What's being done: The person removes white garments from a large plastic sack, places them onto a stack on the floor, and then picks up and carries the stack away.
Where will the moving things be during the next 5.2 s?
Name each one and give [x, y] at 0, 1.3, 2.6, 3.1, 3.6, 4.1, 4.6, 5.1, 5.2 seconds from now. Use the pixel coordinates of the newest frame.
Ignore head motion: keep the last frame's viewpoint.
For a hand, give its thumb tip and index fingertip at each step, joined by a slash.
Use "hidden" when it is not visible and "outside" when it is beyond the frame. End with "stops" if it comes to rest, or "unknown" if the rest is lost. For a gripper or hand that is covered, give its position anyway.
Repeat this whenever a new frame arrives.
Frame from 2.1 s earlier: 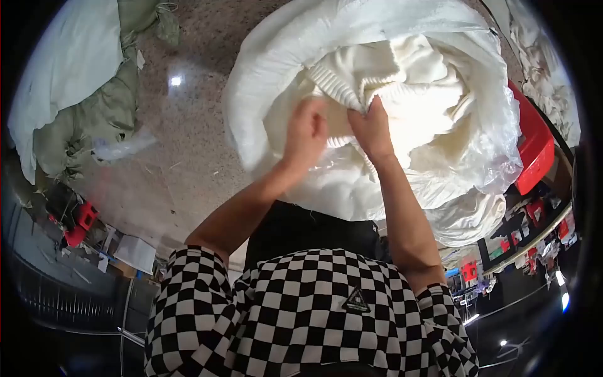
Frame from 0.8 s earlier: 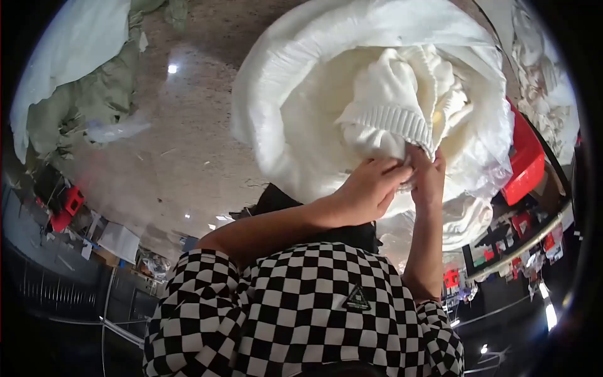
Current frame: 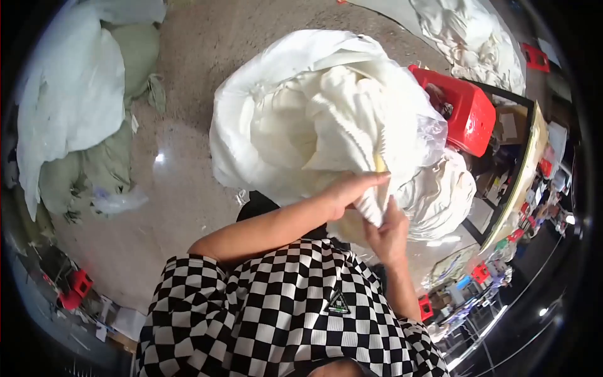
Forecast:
large white plastic sack: [316, 118] [316, 118] [316, 118] [302, 133] [282, 123] [300, 126] stops
bunch of white knit garments: [353, 137] [474, 336] [445, 190] stops
bunch of white knit garments: hidden hidden [310, 127] [310, 127] [310, 127] [302, 113] [300, 113] [300, 120] [300, 121]
left hand: [384, 176]/[382, 184] [497, 331]/[493, 330] [337, 152]/[334, 150] [227, 125]/[211, 107] [255, 117]/[257, 107] [273, 128]/[269, 123] [293, 129]/[293, 124] [262, 137]/[254, 131] [270, 137]/[266, 132]
right hand: [372, 217]/[379, 199] [485, 352]/[490, 352] [349, 154]/[349, 142] [253, 156]/[245, 147] [248, 78]/[254, 74] [283, 115]/[290, 113] [285, 113]/[290, 113] [290, 111]/[292, 112] [290, 112]/[291, 114]

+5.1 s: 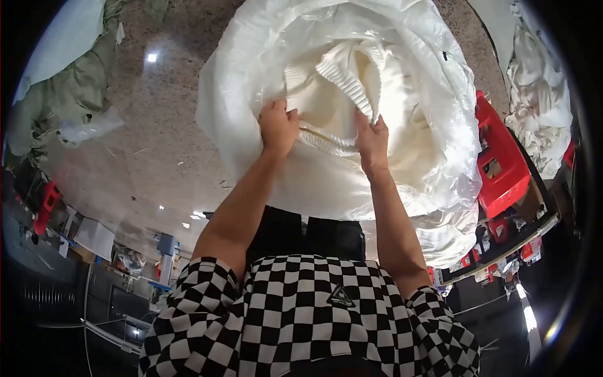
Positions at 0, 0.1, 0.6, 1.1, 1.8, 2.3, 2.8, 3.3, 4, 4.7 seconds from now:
large white plastic sack: [339, 106] [339, 106] [339, 106] [339, 106] [339, 106] [339, 106] [339, 106] [339, 106] [339, 106] [370, 118]
bunch of white knit garments: [349, 99] [349, 101] [357, 109] [358, 112] [394, 139] [427, 173] [448, 234] [442, 266] [425, 283] [441, 230]
left hand: [293, 112]/[284, 98] [307, 121]/[303, 109] [277, 119]/[272, 114] [304, 123]/[302, 123] [363, 195]/[361, 167] [412, 248]/[429, 229] [410, 314]/[429, 308] [419, 347]/[425, 340] [439, 311]/[439, 307] [359, 169]/[360, 156]
right hand: [360, 110]/[358, 108] [359, 113]/[357, 110] [370, 121]/[370, 116] [370, 129]/[371, 126] [424, 173]/[418, 161] [461, 251]/[457, 229] [462, 347]/[473, 332] [431, 355]/[440, 348] [462, 303]/[463, 297] [388, 192]/[395, 177]

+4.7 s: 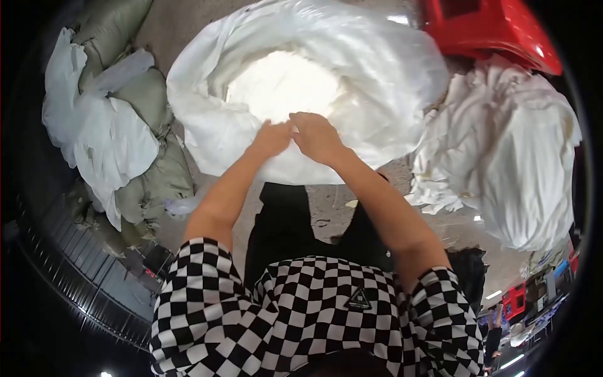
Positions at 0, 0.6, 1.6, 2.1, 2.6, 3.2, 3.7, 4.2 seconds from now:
large white plastic sack: [301, 92] [265, 120] [270, 113] [270, 113] [270, 113] [270, 113] [270, 113] [299, 86]
bunch of white knit garments: [285, 87] [285, 87] [263, 123] [295, 144] [482, 281] [544, 295] [528, 164] [528, 164]
left hand: [288, 137]/[290, 126] [186, 137]/[196, 140] [237, 161]/[236, 161] [253, 208]/[250, 194] outside unknown
right hand: [295, 135]/[295, 117] [223, 202]/[226, 193] [226, 146]/[238, 140] [216, 201]/[226, 184] unknown

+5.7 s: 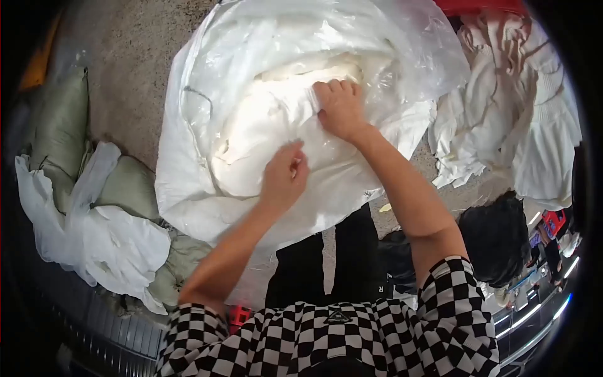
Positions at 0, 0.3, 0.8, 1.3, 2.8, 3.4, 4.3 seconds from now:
large white plastic sack: [301, 118] [301, 118] [301, 118] [301, 118] [284, 124] [294, 125] [294, 125]
bunch of white knit garments: [287, 123] [283, 122] [286, 119] [292, 117] [289, 149] [275, 175] [275, 190]
left hand: [304, 162]/[301, 145] [308, 144]/[311, 137] [297, 129]/[296, 122] [306, 129]/[299, 122] [295, 183]/[295, 170] [247, 216]/[258, 205] [244, 242]/[256, 230]
right hand: [325, 109]/[318, 92] [331, 103]/[326, 84] [318, 93]/[316, 86] [328, 89]/[324, 76] outside [293, 79]/[286, 74] [321, 113]/[311, 107]

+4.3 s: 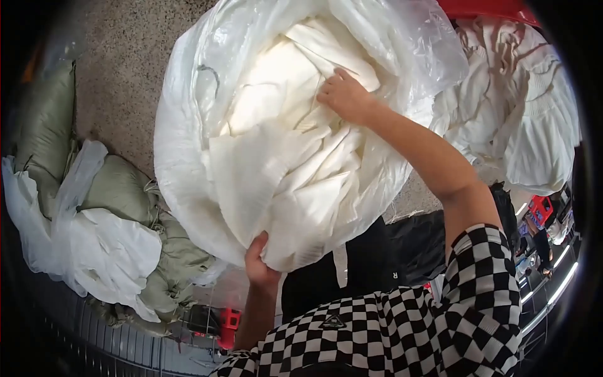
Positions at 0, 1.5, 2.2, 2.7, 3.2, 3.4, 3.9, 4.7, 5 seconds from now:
bunch of white knit garments: [292, 179] [304, 200] [295, 229] [267, 299] hidden hidden hidden [554, 110] [542, 122]
left hand: [261, 236]/[273, 223] [297, 277]/[293, 258] [276, 324]/[283, 313] outside unknown
right hand: [336, 103]/[326, 96] [275, 168]/[263, 152] [291, 344]/[279, 341] outside [466, 358]/[470, 352] [536, 314]/[545, 302] unknown

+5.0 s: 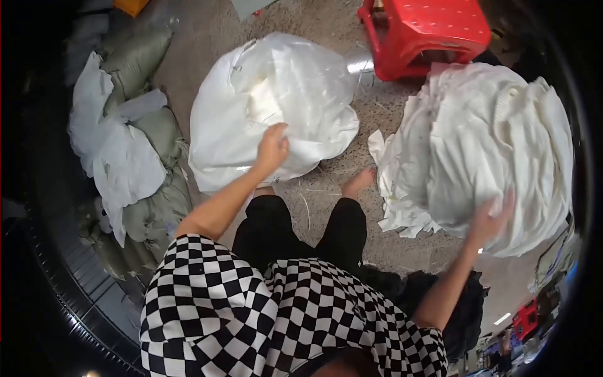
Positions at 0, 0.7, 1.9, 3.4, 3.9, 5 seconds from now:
large white plastic sack: [271, 111] [248, 130] [246, 152] [233, 149] stops
bunch of white knit garments: [264, 102] [264, 102] [264, 102] [216, 144] [215, 148] [147, 171]
left hand: [286, 139]/[286, 126] [212, 150]/[206, 135] [220, 173]/[220, 174] [210, 162]/[209, 167] [215, 164]/[219, 165] [157, 202]/[163, 196]
right hand: [496, 196]/[512, 188] [216, 179]/[220, 176] [233, 198]/[233, 195] [234, 158]/[238, 155] [240, 150]/[241, 144] [174, 215]/[173, 210]

